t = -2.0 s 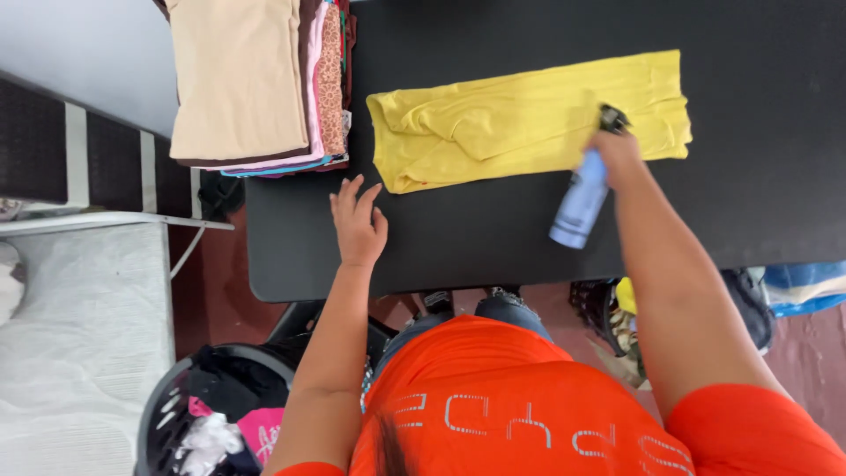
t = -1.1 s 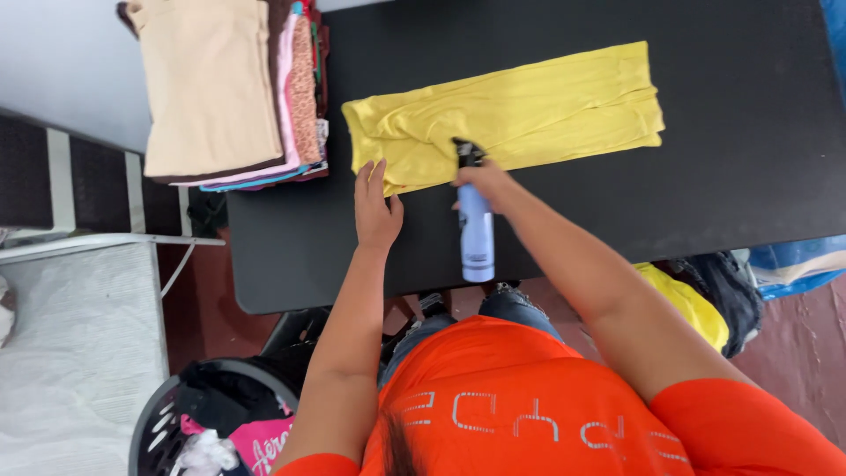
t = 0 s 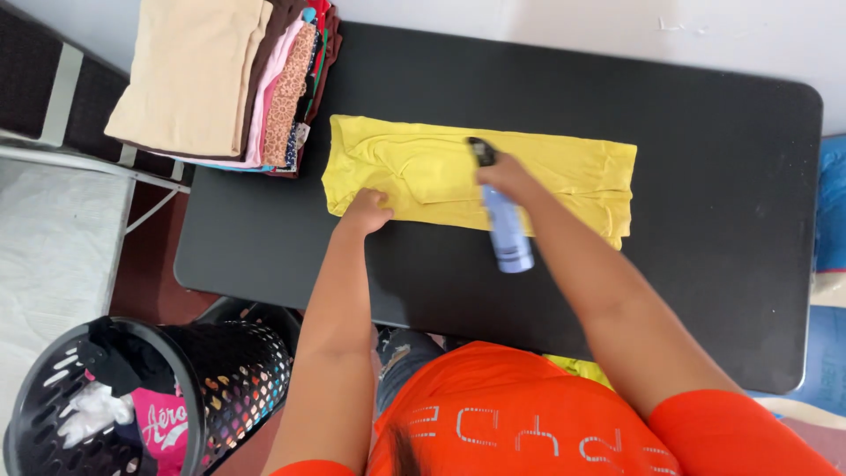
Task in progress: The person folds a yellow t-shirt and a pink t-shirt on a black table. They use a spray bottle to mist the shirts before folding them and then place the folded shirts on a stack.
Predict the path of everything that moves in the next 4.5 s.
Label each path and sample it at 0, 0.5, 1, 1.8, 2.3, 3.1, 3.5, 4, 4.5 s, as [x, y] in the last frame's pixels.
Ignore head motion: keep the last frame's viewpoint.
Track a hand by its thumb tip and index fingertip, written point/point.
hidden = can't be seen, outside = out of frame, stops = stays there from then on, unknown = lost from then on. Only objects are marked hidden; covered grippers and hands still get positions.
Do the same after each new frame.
yellow t-shirt: [463, 176] [463, 176] [463, 176] [481, 159] [417, 151] [408, 142] [408, 142] [486, 157] [516, 169]
blue spray bottle: [502, 216] [584, 109] [640, 60] [666, 48] [666, 48] [666, 48] [666, 48] [666, 48] [651, 71]
left hand: [392, 215]/[383, 197] [388, 208]/[384, 196] [387, 211]/[381, 188] [477, 208]/[482, 173] [358, 137]/[369, 135] [358, 149]/[349, 128] [349, 152]/[336, 129] [417, 182]/[416, 140] [456, 199]/[473, 184]
right hand: [478, 182]/[483, 174] [594, 83]/[595, 51] [640, 34]/[690, 2] [602, 166]/[633, 162] [457, 121]/[474, 95] [444, 134]/[469, 105] [434, 145]/[457, 107] [521, 160]/[541, 126] [659, 61]/[708, 37]

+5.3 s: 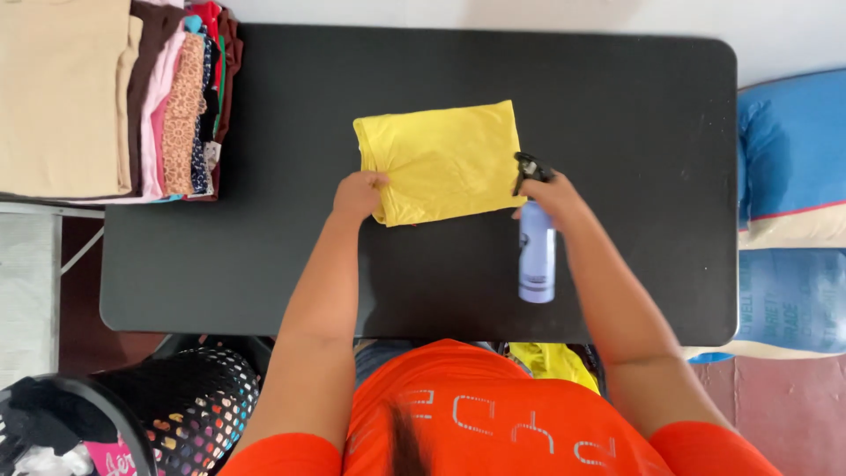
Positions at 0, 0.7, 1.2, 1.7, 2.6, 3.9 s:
yellow t-shirt: [440, 163] [440, 163] [440, 163] [440, 163] [426, 153] [333, 199]
blue spray bottle: [535, 238] [482, 279] [522, 206] [569, 164] [575, 137] [575, 137]
left hand: [369, 192]/[388, 181] [373, 190]/[375, 170] [374, 183]/[377, 165] [492, 161]/[488, 143] [491, 141]/[481, 138] [252, 220]/[270, 223]
right hand: [519, 194]/[524, 182] [447, 233]/[455, 221] [510, 157]/[516, 145] [579, 121]/[597, 102] [573, 174]/[636, 171] [391, 182]/[409, 172]

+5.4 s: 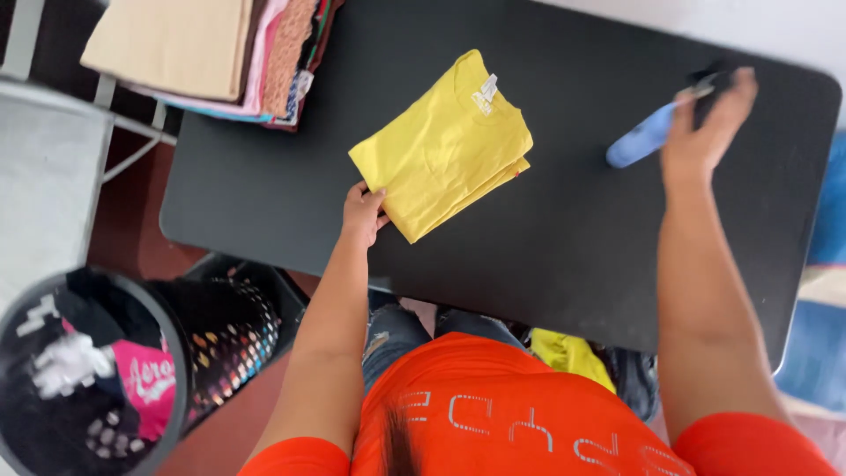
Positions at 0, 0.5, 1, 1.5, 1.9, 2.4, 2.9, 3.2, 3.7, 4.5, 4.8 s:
yellow t-shirt: [443, 148] [443, 148] [443, 148] [443, 148] [422, 157] [391, 178] [400, 155] [394, 93] outside [183, 4] [162, 26]
blue spray bottle: [654, 132] [476, 247] [493, 205] [507, 261] [521, 212] outside [523, 5] stops
left hand: [380, 191]/[373, 183] [368, 201]/[363, 198] [365, 204]/[362, 203] [360, 201]/[359, 201] [373, 204]/[358, 197] [327, 215]/[340, 207] [357, 186]/[366, 154] [384, 103]/[370, 64] outside [167, 107]/[137, 110] [181, 72]/[152, 118]
right hand: [689, 95]/[739, 73] [428, 225]/[429, 195] [462, 153]/[473, 136] [448, 231]/[466, 202] [487, 167]/[507, 151] outside outside [471, 193]/[390, 240] outside outside outside

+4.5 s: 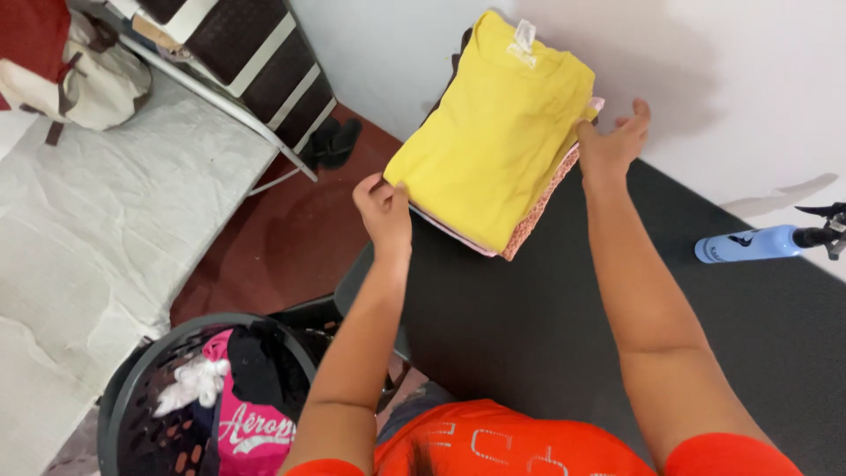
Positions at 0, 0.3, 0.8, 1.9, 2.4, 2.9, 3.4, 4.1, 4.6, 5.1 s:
yellow t-shirt: [492, 135] [477, 153] [451, 62] stops
pink t-shirt with white lettering: [254, 430] [254, 430] [254, 430] [254, 430] [254, 430] [239, 377] outside outside outside outside
left hand: [401, 185]/[372, 177] [440, 170]/[374, 183] [443, 183]/[379, 187] [333, 433]/[288, 425] [301, 420]/[282, 408] [273, 406]/[279, 382] [233, 458]/[243, 434] outside outside outside
right hand: [580, 126]/[629, 98] [450, 94]/[484, 42] [471, 109]/[502, 70] [492, 338]/[486, 319] [323, 352]/[312, 346] [316, 325]/[322, 310] [259, 458]/[261, 447] outside outside outside

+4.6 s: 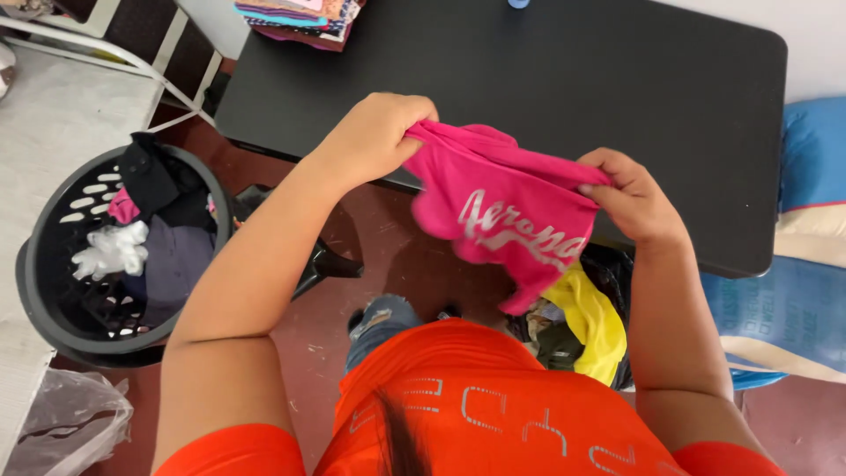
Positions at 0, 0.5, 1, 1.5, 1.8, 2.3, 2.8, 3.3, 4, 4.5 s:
pink t-shirt with white lettering: [505, 209] [578, 34] outside outside outside outside outside outside [511, 5] [510, 9]
left hand: [413, 143]/[425, 132] [491, 32]/[506, 18] outside outside outside outside outside [585, 11]/outside [456, 2]/outside [487, 10]/outside
right hand: [586, 191]/[579, 177] [639, 91]/[654, 70] [605, 0]/[618, 4] [658, 8]/outside [646, 46]/[659, 6] outside [631, 104]/[619, 89] [608, 85]/[625, 58] [509, 63]/[521, 53] outside

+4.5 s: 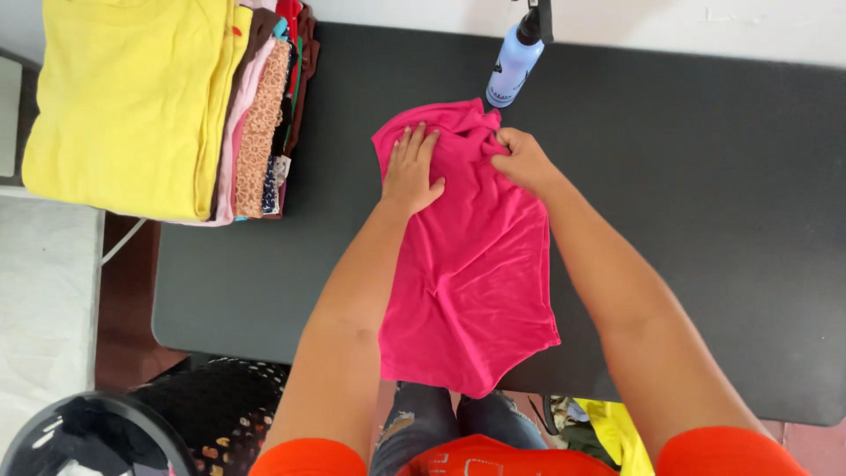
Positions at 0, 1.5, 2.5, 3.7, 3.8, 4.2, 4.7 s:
blue spray bottle: [516, 61] [516, 61] [520, 69] [548, 414] [511, 455] outside [575, 418]
pink t-shirt with white lettering: [465, 251] [470, 281] [470, 281] [453, 309] [449, 319] [450, 340] [447, 340]
left hand: [441, 183]/[435, 131] [421, 350]/[399, 305] [427, 369]/[360, 322] [388, 362]/[366, 354] [387, 366]/[367, 361] [384, 379]/[380, 373] [392, 370]/[380, 357]
right hand: [497, 163]/[504, 159] [524, 345]/[530, 295] [528, 17]/outside [488, 380]/[513, 357] [463, 417]/[482, 396] outside/[427, 471] [548, 361]/[563, 346]

